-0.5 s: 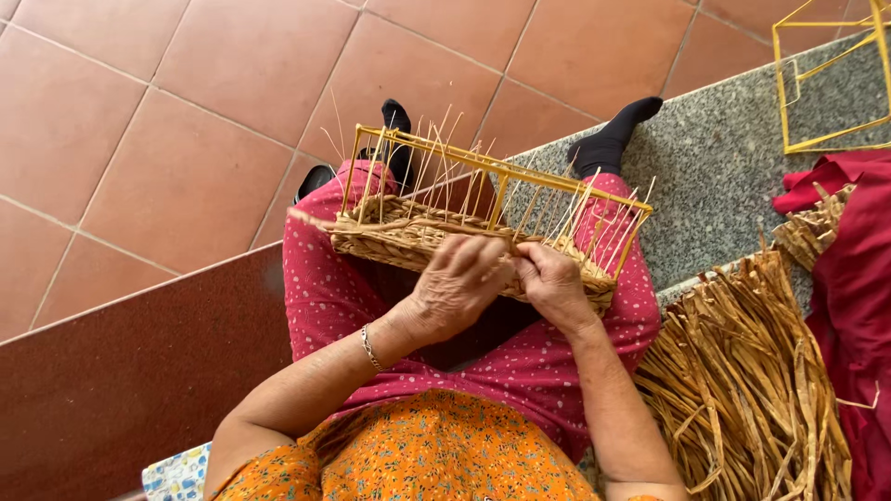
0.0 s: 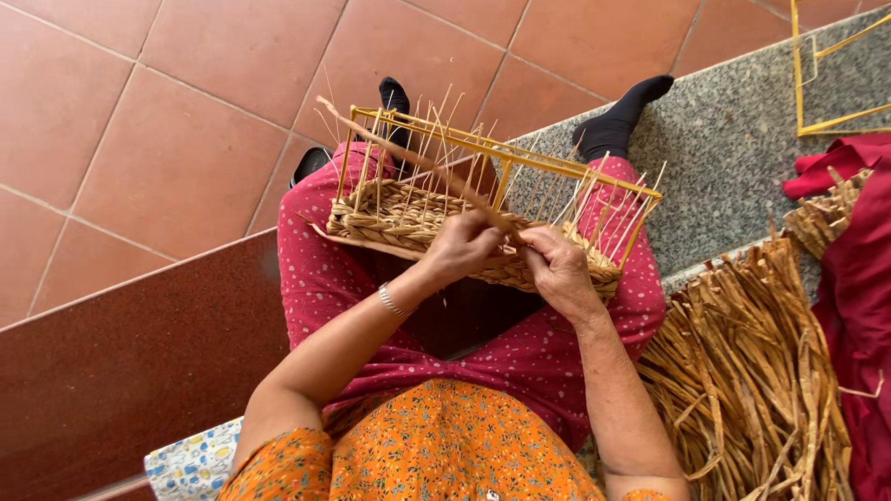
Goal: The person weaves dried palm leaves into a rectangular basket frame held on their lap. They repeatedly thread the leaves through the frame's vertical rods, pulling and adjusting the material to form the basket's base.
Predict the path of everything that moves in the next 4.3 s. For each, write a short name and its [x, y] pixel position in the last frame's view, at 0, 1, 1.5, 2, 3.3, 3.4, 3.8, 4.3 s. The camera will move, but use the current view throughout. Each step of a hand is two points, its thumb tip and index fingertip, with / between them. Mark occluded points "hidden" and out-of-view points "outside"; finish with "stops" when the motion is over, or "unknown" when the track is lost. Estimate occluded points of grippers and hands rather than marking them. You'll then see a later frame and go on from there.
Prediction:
woven basket with yellow wire frame: [480, 216] [481, 209] [469, 197] [493, 184] [499, 228] [501, 217] [494, 209] [491, 206]
single dried palm leaf strip: hidden hidden hidden [684, 354] [233, 175] [137, 137] [354, 221] [391, 221]
left hand: [501, 230]/[508, 229] [413, 234]/[422, 230] [392, 202]/[387, 199] [463, 240]/[471, 217] unknown
right hand: [519, 246]/[511, 233] [522, 231]/[527, 227] [685, 337]/[700, 334] [686, 315]/[687, 316] [527, 326]/[519, 324] [555, 290]/[544, 288] [532, 242]/[536, 224] [523, 263]/[528, 259]

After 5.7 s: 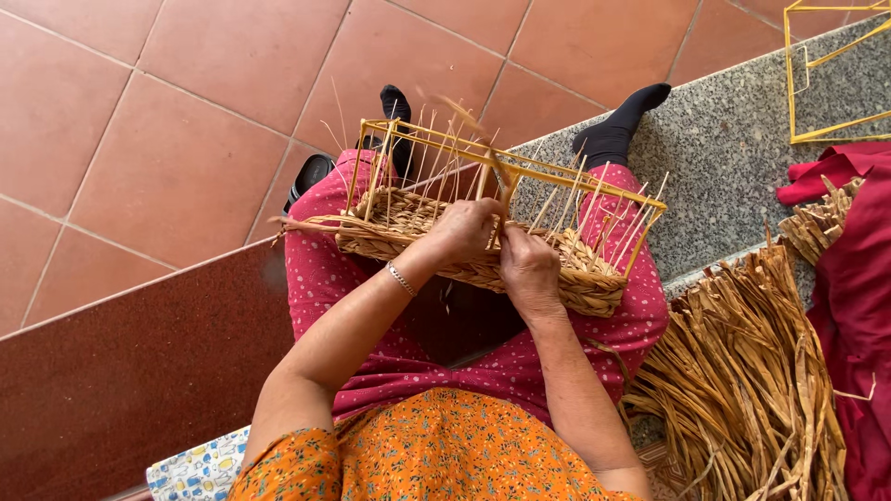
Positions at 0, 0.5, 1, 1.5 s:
left hand: [488, 220]/[499, 213] [462, 231]/[464, 230] [450, 246]/[448, 232] [416, 218]/[424, 238]
right hand: [505, 231]/[503, 230] [537, 259]/[535, 254] [628, 258]/[625, 250] [578, 263]/[652, 237]

